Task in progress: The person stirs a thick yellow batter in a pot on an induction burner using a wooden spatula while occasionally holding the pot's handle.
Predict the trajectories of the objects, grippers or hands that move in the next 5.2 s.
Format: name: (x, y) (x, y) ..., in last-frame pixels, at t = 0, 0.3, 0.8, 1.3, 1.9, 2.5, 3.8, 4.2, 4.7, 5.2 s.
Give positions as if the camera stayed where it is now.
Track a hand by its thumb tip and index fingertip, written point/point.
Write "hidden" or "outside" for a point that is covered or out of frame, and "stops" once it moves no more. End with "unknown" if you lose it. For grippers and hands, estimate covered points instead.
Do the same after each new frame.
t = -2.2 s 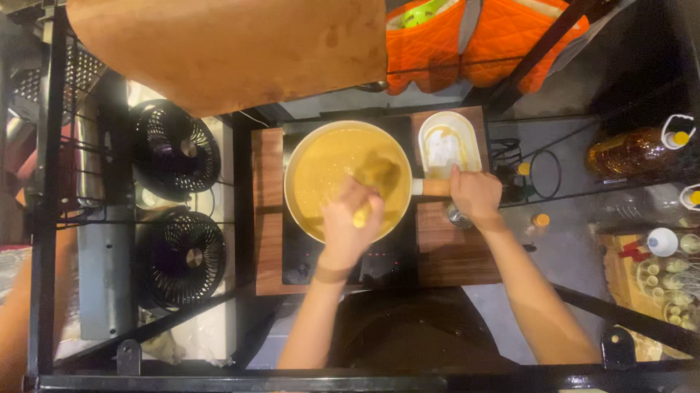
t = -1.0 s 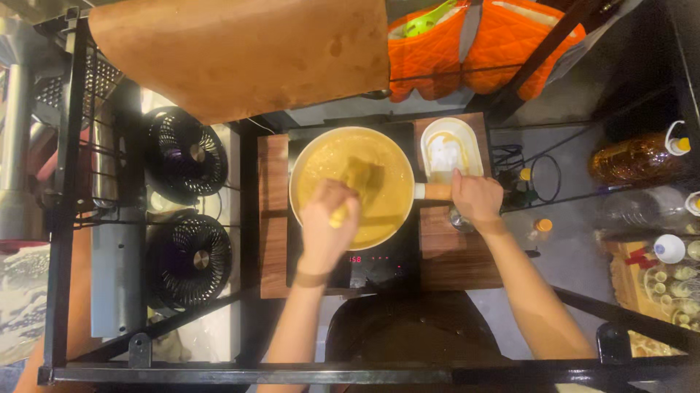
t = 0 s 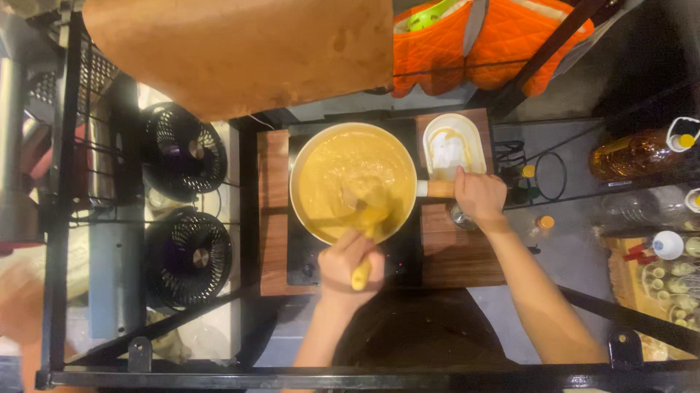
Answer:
yellow spatula: (366, 245) (352, 242) (353, 220) (339, 213) (370, 247) (350, 204) (331, 205) (325, 218) (327, 248) (350, 249)
left hand: (372, 245)/(374, 248) (357, 245)/(359, 249) (356, 220)/(361, 220) (340, 215)/(345, 218) (374, 249)/(376, 254) (353, 206)/(356, 206) (332, 204)/(334, 202) (330, 216)/(329, 221) (339, 250)/(337, 256) (354, 253)/(353, 259)
right hand: (459, 169)/(466, 189) (456, 170)/(465, 189) (457, 172)/(464, 192) (457, 170)/(466, 189) (459, 170)/(465, 190) (458, 170)/(465, 190) (460, 168)/(468, 187) (398, 157)/(397, 123) (372, 162)/(375, 120) (471, 159)/(470, 140)

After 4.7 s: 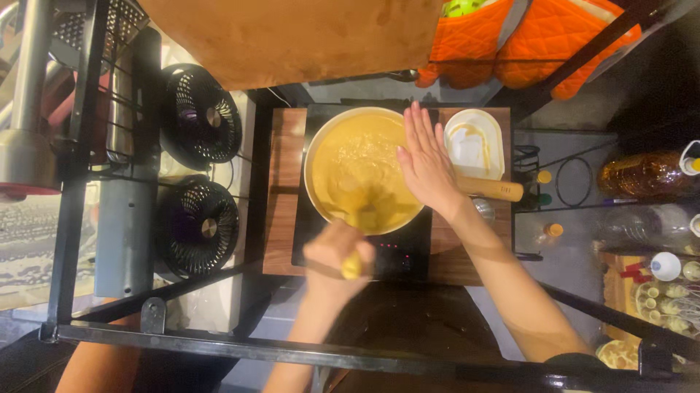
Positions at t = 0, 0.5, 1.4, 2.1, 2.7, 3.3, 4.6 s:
yellow spatula: (352, 229) (375, 233) (390, 206) (378, 226) (400, 199) (372, 150) (369, 218)
left hand: (364, 233)/(361, 239) (379, 237)/(377, 243) (395, 211)/(399, 211) (383, 224)/(386, 227) (408, 201)/(411, 204) (377, 148)/(379, 150) (374, 222)/(377, 222)
right hand: (401, 150)/(410, 108) (500, 159)/(500, 140) (502, 188)/(500, 177) stops

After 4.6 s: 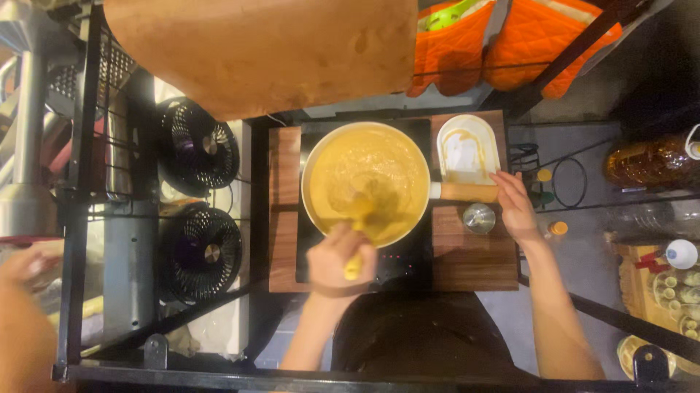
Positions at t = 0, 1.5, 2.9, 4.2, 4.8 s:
yellow spatula: (358, 234) (386, 189) (314, 207) (381, 237) (353, 226)
left hand: (363, 237)/(366, 237) (390, 183)/(390, 185) (316, 211)/(317, 208) (386, 244)/(388, 243) (363, 229)/(365, 229)

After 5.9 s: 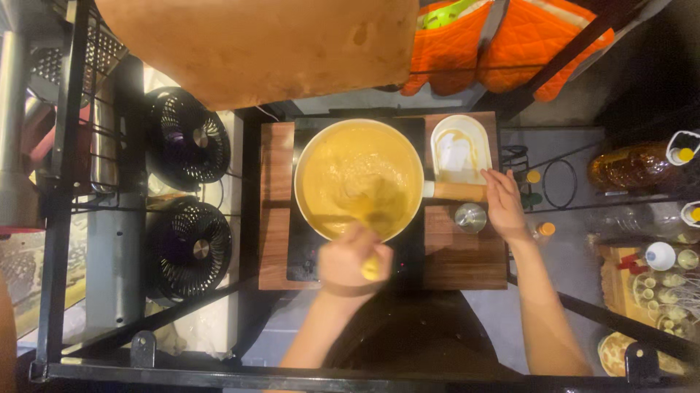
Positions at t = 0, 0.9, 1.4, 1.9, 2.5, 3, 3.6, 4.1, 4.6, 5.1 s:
yellow spatula: (365, 235) (369, 197) (341, 216) (366, 230) (348, 236) (369, 221) (361, 218) (335, 197) (314, 231) (362, 259)
left hand: (379, 242)/(377, 243) (380, 201)/(382, 196) (353, 221)/(354, 222) (375, 235)/(377, 235) (361, 236)/(362, 238) (378, 228)/(378, 225) (374, 223)/(373, 223) (342, 198)/(343, 199) (320, 228)/(325, 226) (373, 270)/(373, 269)
right hand: (490, 185)/(482, 173) (492, 188)/(485, 176) (492, 187)/(484, 176) (490, 189)/(482, 178) (492, 186)/(482, 176) (490, 188)/(481, 178) (357, 303)/(359, 292) (346, 305)/(346, 291) (500, 190)/(500, 185) (501, 204)/(502, 188)

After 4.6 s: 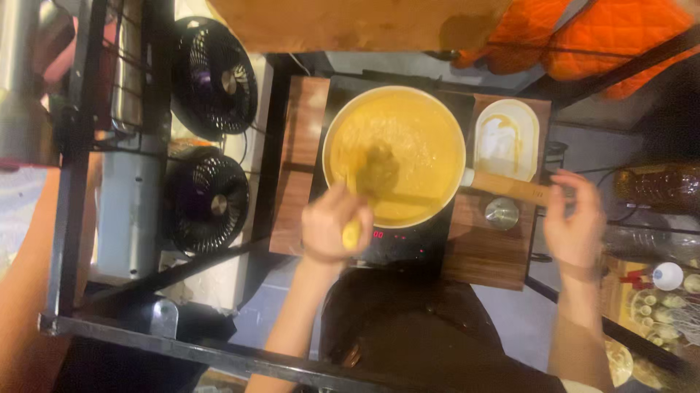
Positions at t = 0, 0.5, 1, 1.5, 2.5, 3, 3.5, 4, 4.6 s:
yellow spatula: (354, 203) (404, 242) (421, 213) (408, 219) (428, 207) (407, 192) (431, 225) (396, 188) (386, 221)
left hand: (363, 201)/(367, 200) (415, 256)/(415, 254) (434, 226)/(431, 229) (428, 232)/(426, 233) (443, 214)/(444, 216) (413, 195)/(418, 195) (427, 225)/(434, 228) (388, 181)/(397, 185) (381, 233)/(385, 236)
right hand: (557, 187)/(558, 181) (543, 200)/(547, 182) (542, 190)/(532, 188) stops

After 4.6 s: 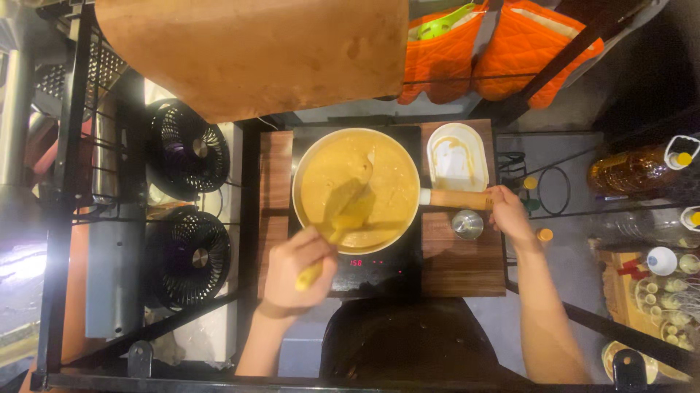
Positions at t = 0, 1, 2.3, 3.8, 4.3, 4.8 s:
yellow spatula: (330, 242) (351, 231) (347, 240) (315, 204) (355, 260) (356, 228)
left hand: (327, 253)/(332, 256) (360, 234)/(360, 235) (361, 255)/(358, 254) (313, 204)/(320, 205) (352, 276)/(357, 271) (366, 231)/(367, 232)

